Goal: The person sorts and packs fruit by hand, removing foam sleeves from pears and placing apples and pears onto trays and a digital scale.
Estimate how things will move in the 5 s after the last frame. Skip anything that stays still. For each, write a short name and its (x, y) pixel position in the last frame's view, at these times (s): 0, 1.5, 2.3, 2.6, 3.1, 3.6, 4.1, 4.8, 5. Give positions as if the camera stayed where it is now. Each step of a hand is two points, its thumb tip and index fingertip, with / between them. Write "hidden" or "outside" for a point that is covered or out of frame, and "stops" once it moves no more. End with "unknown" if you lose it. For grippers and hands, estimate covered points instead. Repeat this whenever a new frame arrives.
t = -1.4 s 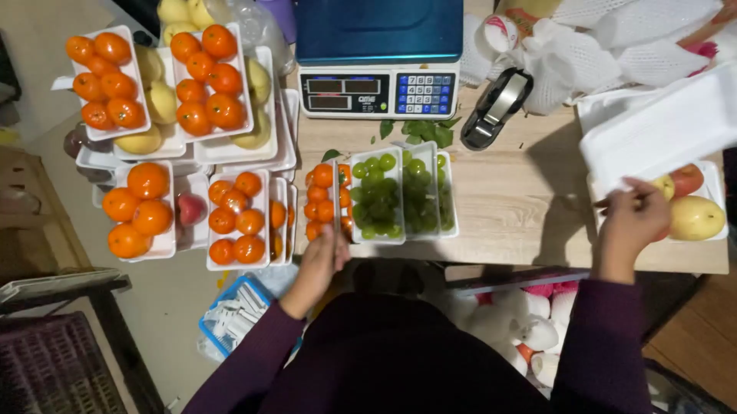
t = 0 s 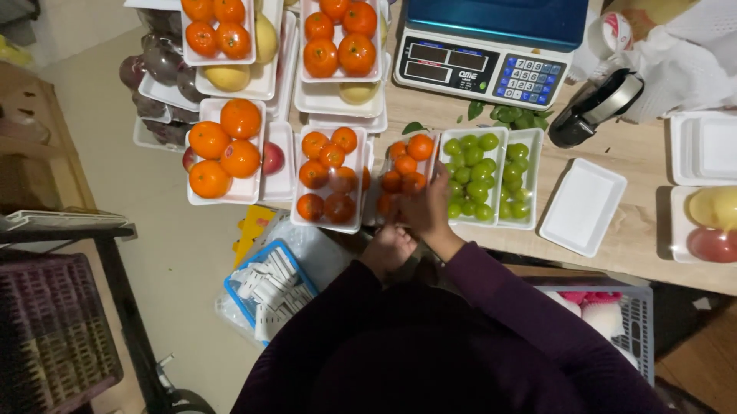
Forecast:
wrapped tray of mandarins: (405, 175) (484, 171) (541, 162) (582, 172) (591, 187) (508, 168) (493, 159) (462, 158) (439, 160)
wrapped tray of mandarins with leaves: hidden (437, 180) (434, 191) (445, 179) (472, 183) (409, 186) (417, 249) (395, 268) (386, 273)
wrapped tray of green grapes: (472, 175) hidden (491, 167) (524, 175) (532, 183) (461, 176) (448, 168) (429, 186) (422, 183)
wrapped tray of green grapes: (492, 180) (492, 180) (492, 180) (492, 180) (480, 173) (455, 160) (474, 154) stops
left hand: (401, 207)/(399, 221) (428, 164)/(427, 178) (402, 174)/(418, 175) (420, 158)/(437, 165) (460, 158)/(476, 168) (386, 163)/(408, 159) (391, 228)/(411, 233) (366, 248)/(379, 245) (351, 256)/(369, 251)
right hand: (394, 198)/(439, 163) (478, 157)/(496, 151) (565, 157)/(547, 147) (615, 174)/(591, 155) (626, 190)/(590, 176) (533, 164)/(511, 152) (518, 146)/(493, 144) (477, 141)/(468, 146) (444, 135)/(444, 157)

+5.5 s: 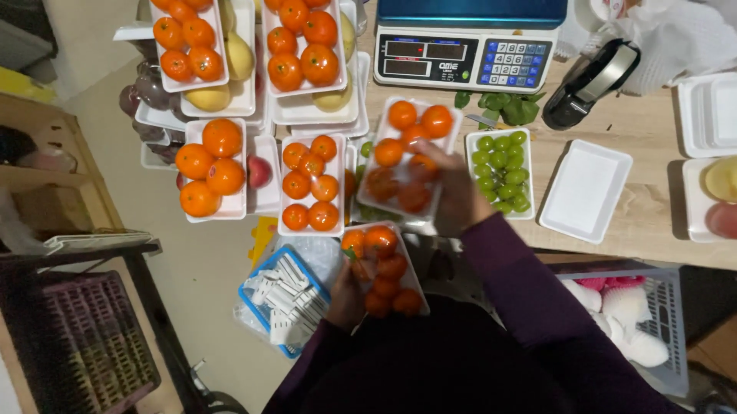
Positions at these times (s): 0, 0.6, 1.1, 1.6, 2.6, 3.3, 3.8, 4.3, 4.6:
small white foam tray: (586, 191) (586, 191) (586, 191) (586, 191) (565, 191) (541, 324) (564, 242) (615, 201) (615, 201)
wrapped tray of mandarins: (409, 158) (491, 169) (456, 175) (469, 175) stops
wrapped tray of mandarins with leaves: (382, 271) (391, 252) (396, 178) (409, 161) (421, 171) stops
wrapped tray of apples and pears: (715, 199) (715, 199) (715, 199) (715, 199) (715, 199) (715, 199) (715, 199) outside outside
left hand: (353, 254)/(371, 252) (350, 233)/(375, 235) (382, 169)/(370, 157) (374, 133)/(386, 142) (515, 204)/(509, 168) (527, 277)/(515, 269) (558, 191)/(547, 180) (671, 185)/(677, 164) outside/(702, 185)
right hand: (399, 134)/(396, 151) (496, 155)/(492, 162) (448, 165)/(474, 160) (404, 172)/(415, 161) (576, 235)/(581, 232) (525, 362)/(528, 358) outside outside outside

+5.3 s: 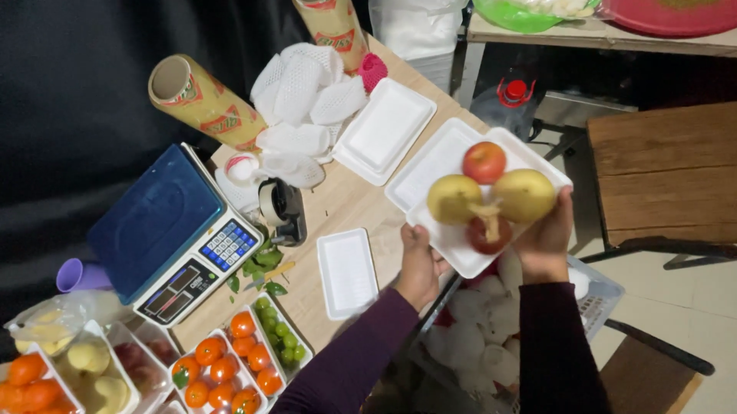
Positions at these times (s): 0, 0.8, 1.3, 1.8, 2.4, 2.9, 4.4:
wrapped tray of apples and pears: (489, 201) (526, 224) (441, 182) (432, 181) stops
large white foam tray: (428, 164) (398, 148) (165, 187) (153, 212) (142, 243) stops
pear in white foam sleeve: hidden hidden hidden hidden hidden (477, 332) (376, 398)
left hand: (414, 226)/(425, 221) (362, 204)/(357, 210) (142, 254)/(135, 239) (144, 260)/(132, 259) (225, 310)/(215, 284) (415, 392)/(400, 348) (334, 384)/(352, 350)
right hand: (572, 172)/(520, 164) (598, 211)/(568, 202) (496, 164)/(467, 150) (566, 286)/(567, 279) (495, 323)/(525, 298) (485, 348)/(482, 309) (380, 404)/(381, 338)

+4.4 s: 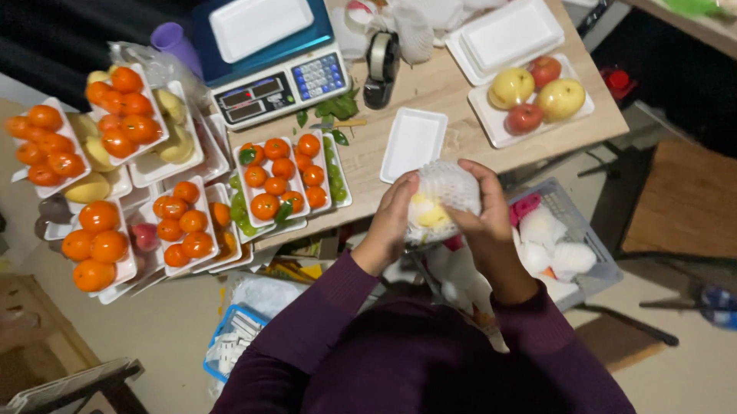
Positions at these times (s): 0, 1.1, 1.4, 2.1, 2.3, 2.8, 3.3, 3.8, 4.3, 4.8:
yellow pear: hidden hidden (505, 230) (472, 199) (480, 199) (452, 213) (456, 193) (456, 201) (453, 202) (450, 209)
white foam net sleeve: hidden hidden (506, 220) (477, 189) (484, 192) (450, 192) (469, 166) (475, 164) (484, 159) (503, 163)
left hand: (417, 174)/(430, 168) (398, 278)/(389, 269) (394, 291)/(385, 277) (478, 199)/(457, 169) (493, 216)/(453, 172) (446, 217)/(444, 181) (434, 192)/(423, 155) (444, 177)/(434, 167) (430, 174)/(435, 164) (421, 172)/(454, 177)
right hand: (448, 204)/(467, 161) (497, 222)/(515, 224) (469, 234)/(502, 221) (514, 198)/(507, 171) (492, 212)/(513, 168) (485, 190)/(485, 179) (463, 196)/(482, 159) (479, 185)/(484, 166) (483, 187)/(491, 161) (480, 190)/(507, 157)

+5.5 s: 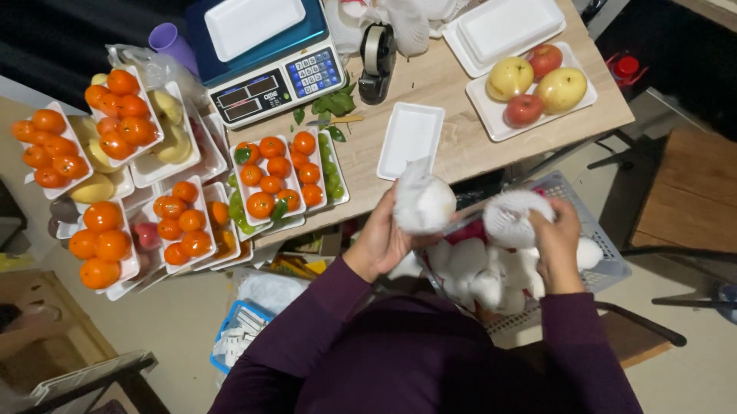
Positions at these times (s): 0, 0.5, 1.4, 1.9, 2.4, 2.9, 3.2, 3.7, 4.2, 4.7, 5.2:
yellow pear: (425, 206) (463, 204) (448, 214) (453, 212) (433, 213) (457, 246) (458, 233) (456, 190) (447, 198) (449, 188) (451, 211)
white foam net sleeve: (516, 219) (582, 243) stops
thin white tissue wrapper: (419, 195) (483, 187) (506, 173) (492, 172) (539, 190) hidden hidden hidden hidden hidden hidden
left hand: (400, 178)/(435, 181) (460, 198)/(442, 185) (427, 176)/(449, 180) (449, 193)/(431, 192) (405, 189)/(447, 178) (465, 243)/(454, 199) (436, 191)/(470, 195) (426, 168)/(459, 184) (415, 173)/(458, 187) (442, 200)/(426, 156) (464, 251)/(446, 174)
right hand: (531, 210)/(545, 198) (503, 218)/(538, 185) (532, 168)/(496, 148) (481, 170)/(478, 172) (557, 176)/(547, 183) (459, 233)/(458, 234) (520, 205)/(520, 217) (504, 221)/(532, 182) (492, 198)/(496, 201) (491, 202)/(490, 214) (497, 213)/(504, 240)

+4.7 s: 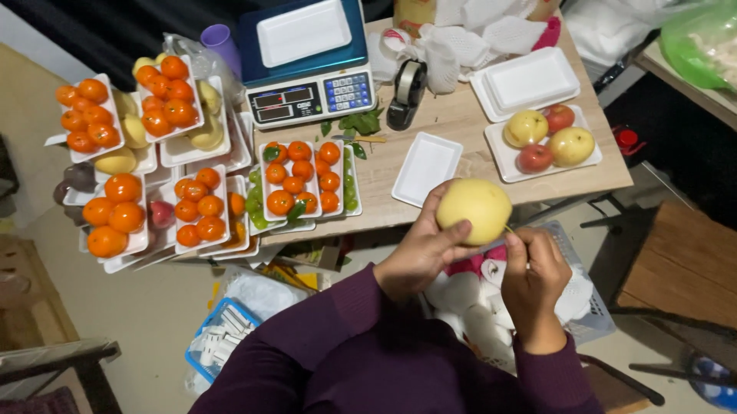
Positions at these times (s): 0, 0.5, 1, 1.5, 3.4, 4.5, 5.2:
yellow pear: (473, 212) (470, 234) (407, 219) (313, 155) hidden (337, 36) (337, 36)
left hand: (468, 221)/(455, 180) (483, 270)/(476, 197) (410, 188)/(443, 207) (327, 152)/(375, 158) unknown
right hand: (510, 230)/(507, 241) (513, 242)/(518, 268) (452, 200)/(448, 193) (395, 170)/(408, 176) (468, 324)/(487, 302) (501, 274)/(501, 238) (495, 262)/(504, 233)

